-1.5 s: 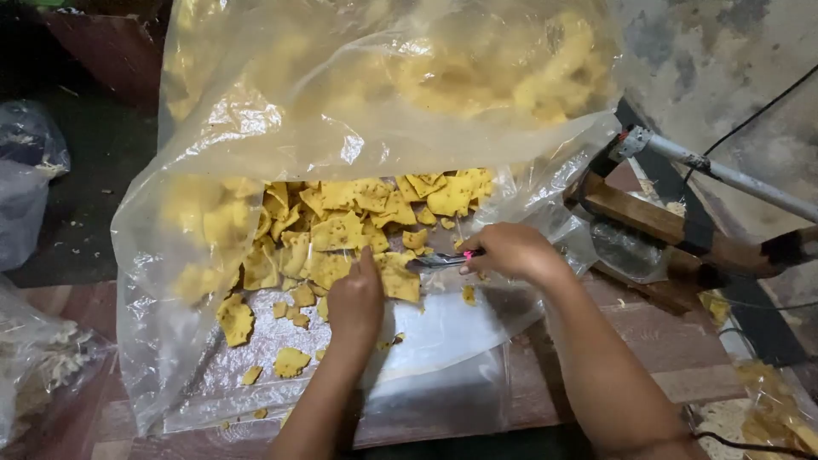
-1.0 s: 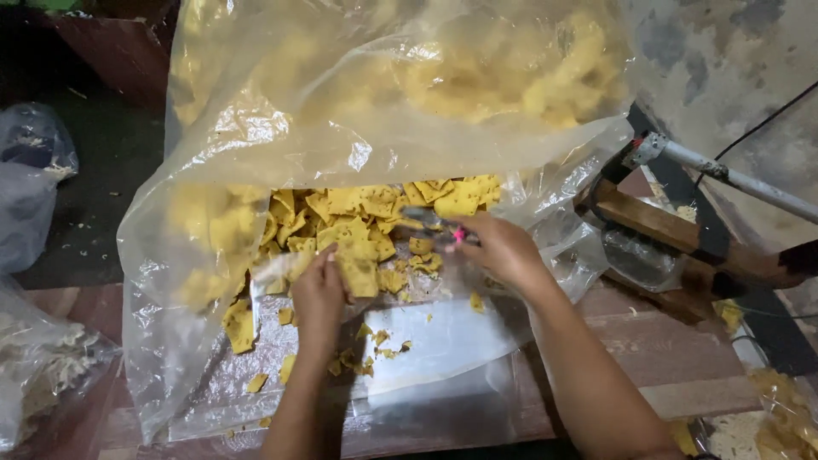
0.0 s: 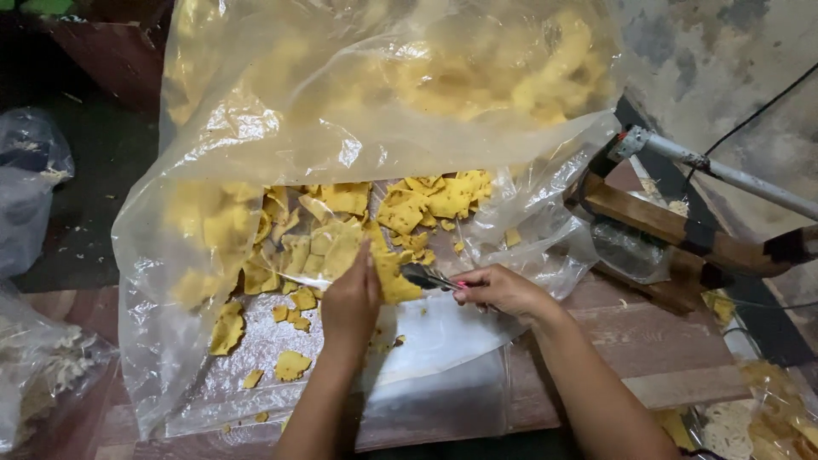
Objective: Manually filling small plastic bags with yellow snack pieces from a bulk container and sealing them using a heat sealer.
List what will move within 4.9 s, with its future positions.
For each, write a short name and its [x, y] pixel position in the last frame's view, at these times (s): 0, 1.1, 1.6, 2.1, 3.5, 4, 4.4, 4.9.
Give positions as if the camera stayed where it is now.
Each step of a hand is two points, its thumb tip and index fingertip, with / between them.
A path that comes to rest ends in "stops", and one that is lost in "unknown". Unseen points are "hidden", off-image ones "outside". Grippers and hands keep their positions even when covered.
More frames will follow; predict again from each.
metal tongs with pink band: [442, 281] [400, 228] [362, 248] [426, 238] [440, 236] [448, 258] [510, 302] [544, 332]
small clear snack bag: [322, 256] [306, 269] [312, 274] [305, 262] [317, 261] [380, 265] [393, 266] [501, 289]
left hand: [375, 265]/[372, 240] [277, 256]/[286, 238] [278, 265]/[284, 250] [343, 249]/[339, 237] [341, 235]/[347, 224] [371, 227]/[379, 216] [377, 231]/[385, 213] [528, 249]/[529, 207]
right hand: [455, 300]/[449, 286] [417, 252]/[410, 238] [379, 265]/[382, 257] [442, 263]/[436, 248] [458, 252]/[451, 232] [470, 280]/[465, 248] [506, 331]/[523, 280] [525, 261]/[520, 249]

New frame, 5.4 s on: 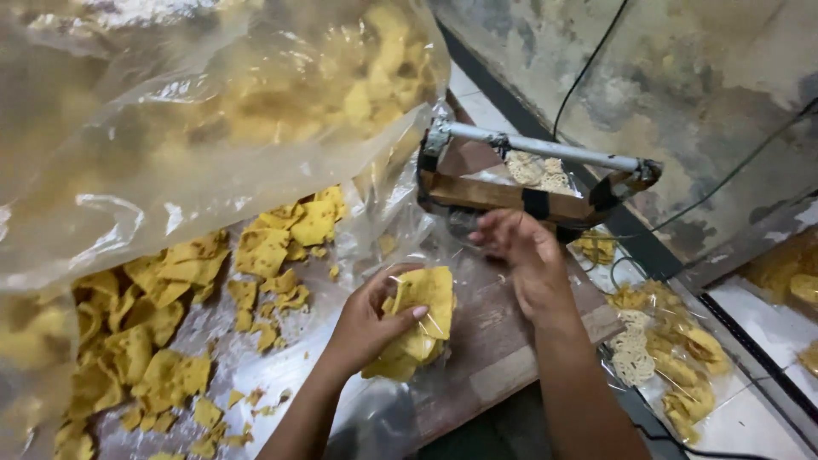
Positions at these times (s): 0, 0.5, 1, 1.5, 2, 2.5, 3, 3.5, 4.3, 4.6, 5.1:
small clear snack bag: [415, 319] [469, 283] [512, 281] [497, 277] [509, 222] [511, 216] [485, 268] [527, 324] hidden hidden hidden
left hand: [430, 319]/[418, 265] [443, 247]/[452, 235] [484, 249]/[490, 237] [466, 245]/[476, 238] [475, 168]/[477, 171] [484, 144]/[481, 150] [449, 231]/[455, 239] [506, 280]/[509, 282] outside/[359, 450] outside outside/[355, 450]
right hand: [526, 226]/[498, 243] [499, 246]/[484, 232] [556, 230]/[541, 224] [541, 243]/[531, 218] [569, 178]/[564, 179] [572, 168]/[570, 172] [595, 230]/[581, 245] [527, 335]/[544, 292] outside/[369, 459] [384, 457]/[382, 452] [379, 452]/[378, 447]

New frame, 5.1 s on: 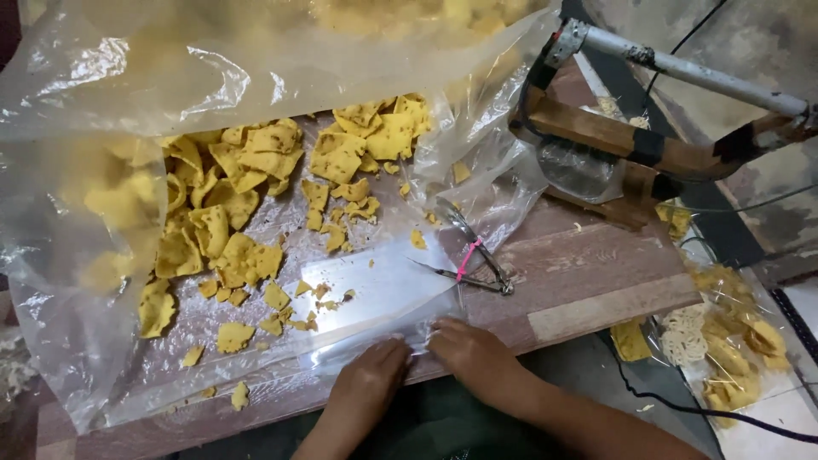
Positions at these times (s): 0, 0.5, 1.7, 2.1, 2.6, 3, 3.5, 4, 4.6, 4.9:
metal tongs with pink band: [469, 261] [469, 261] [469, 261] [457, 261] [368, 170] [354, 246] [373, 202] [405, 164] [348, 241] [377, 155]
small clear snack bag: [403, 337] [407, 333] [399, 265] [227, 232] [203, 247] [207, 244] [248, 248] [273, 245] [236, 243] [265, 232]
left hand: [410, 366]/[409, 352] [407, 347]/[403, 362] [388, 269]/[385, 263] [263, 271]/[257, 246] [254, 240]/[254, 225] [257, 230]/[257, 216] [229, 236]/[233, 218] [249, 227]/[255, 212] [279, 230]/[273, 207] [235, 217]/[240, 196]
right hand: [433, 358]/[433, 353] [430, 333]/[424, 336] [413, 271]/[422, 260] [451, 295]/[468, 229] [372, 191]/[388, 181] [381, 266]/[375, 249] [398, 249]/[388, 208] [413, 182]/[421, 172] [380, 265]/[374, 235] [385, 182]/[395, 180]

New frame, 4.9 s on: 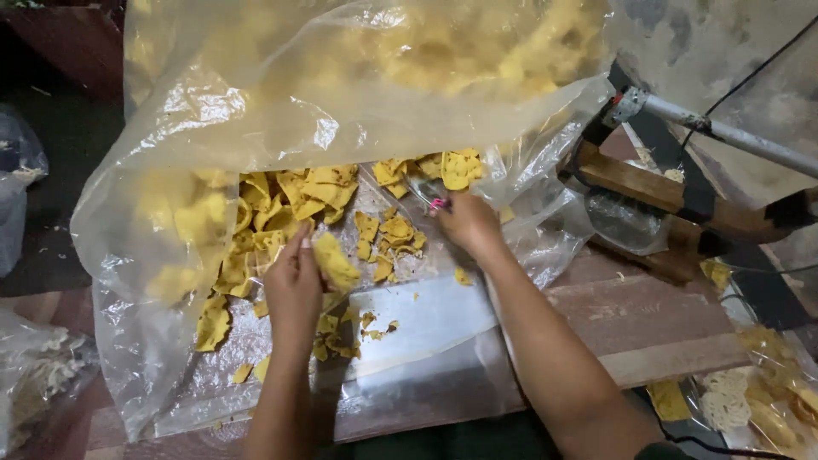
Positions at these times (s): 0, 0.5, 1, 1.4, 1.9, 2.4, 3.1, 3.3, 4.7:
metal tongs with pink band: [431, 197] [448, 243] [459, 254] [453, 244] [443, 208] [417, 228] [416, 200] [403, 208] [419, 234]
small clear snack bag: [327, 263] [347, 252] [355, 253] [322, 263] [330, 269] [300, 264] [332, 260] [345, 251] [357, 256]
left hand: [306, 248]/[310, 229] [325, 239]/[325, 221] [338, 237]/[337, 210] [279, 222]/[289, 203] [309, 199]/[324, 193] [246, 219]/[261, 214] [317, 194]/[330, 189] [308, 191]/[319, 189] [338, 206]/[348, 202]
right hand: [436, 223]/[444, 221] [472, 265]/[463, 239] [486, 273]/[474, 248] [474, 269]/[468, 234] [470, 233]/[463, 202] [423, 264]/[433, 242] [450, 237]/[437, 202] [433, 251]/[425, 204] [450, 261]/[437, 226]

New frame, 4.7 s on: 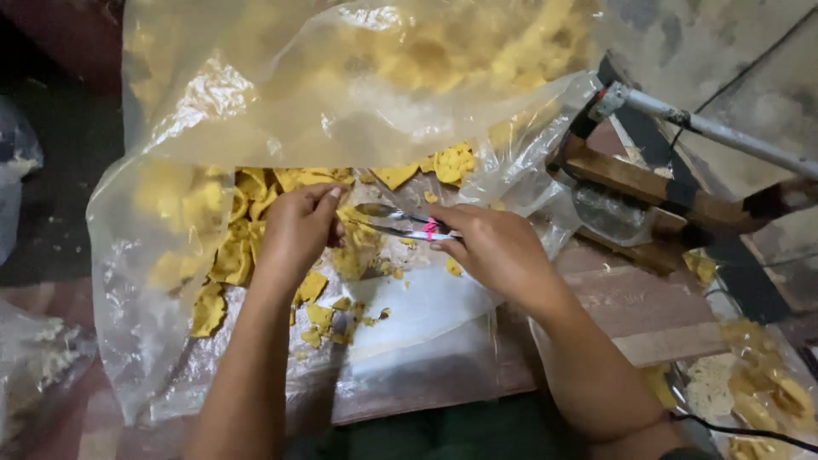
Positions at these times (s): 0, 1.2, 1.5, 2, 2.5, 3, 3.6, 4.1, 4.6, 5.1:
metal tongs with pink band: [412, 222] [497, 282] [513, 294] stops
small clear snack bag: [351, 243] [556, 261] [601, 245] [637, 250] [657, 204] [655, 202] [657, 231] [683, 278] [680, 311] hidden
left hand: [334, 194]/[344, 191] [571, 270]/[569, 215] [581, 205]/[593, 198] [621, 200]/[637, 197] [658, 142]/[654, 145] [645, 121]/[639, 129] [643, 190]/[644, 189] [658, 217]/[650, 215] [726, 315]/[679, 254] [460, 419]/[458, 377]
right hand: [441, 247]/[429, 214] [669, 231]/[644, 215] [639, 219]/[634, 211] [715, 223]/[709, 196] [748, 181]/[740, 178] [749, 165]/[738, 171] [744, 217]/[727, 223] [696, 308]/[718, 257] [711, 330]/[687, 320] [510, 380]/[507, 370]

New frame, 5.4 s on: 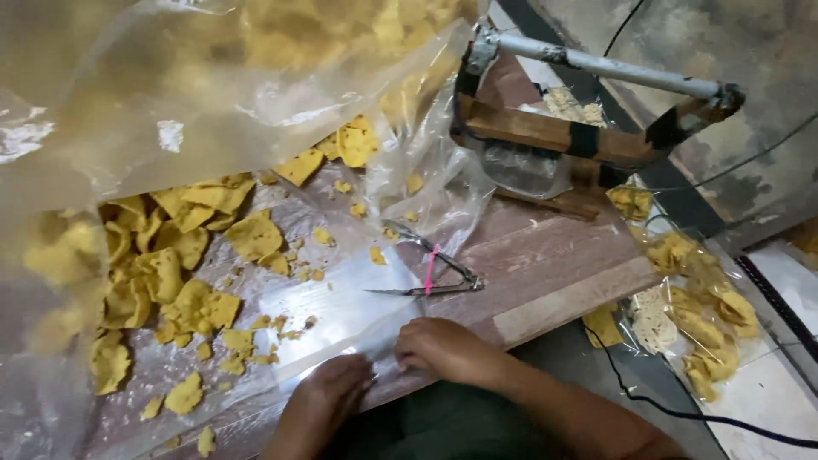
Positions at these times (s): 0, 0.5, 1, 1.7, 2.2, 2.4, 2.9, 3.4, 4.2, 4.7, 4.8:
metal tongs with pink band: [431, 270] [431, 270] [431, 270] [419, 268] [286, 236] [273, 240] [273, 258] [256, 191] [308, 265] [279, 196] [273, 202]
small clear snack bag: [381, 354] [380, 357] [333, 316] [184, 323] [114, 330] [116, 324] [165, 307] [185, 301] [192, 303] [184, 302] [181, 304]
curved yellow snack piece: [254, 236] [254, 236] [254, 236] [254, 236] [247, 235] [234, 245] [249, 263] hidden hidden hidden hidden
left hand: [369, 389]/[374, 372] [338, 373]/[355, 364] [293, 312]/[294, 327] [171, 343]/[173, 319] [130, 327]/[133, 308] [147, 307]/[152, 300] [218, 270]/[212, 245] [136, 276]/[141, 265] [263, 273]/[256, 250] [146, 276]/[162, 257] [144, 282]/[158, 262]
right hand: [402, 368]/[404, 369] [403, 323]/[396, 325] [376, 285]/[390, 253] [427, 297]/[431, 240] [310, 248]/[309, 244] [303, 251]/[307, 244] [309, 270]/[305, 255] [277, 198]/[270, 188] [336, 269]/[336, 258] [296, 217]/[300, 196] [298, 226]/[293, 199]

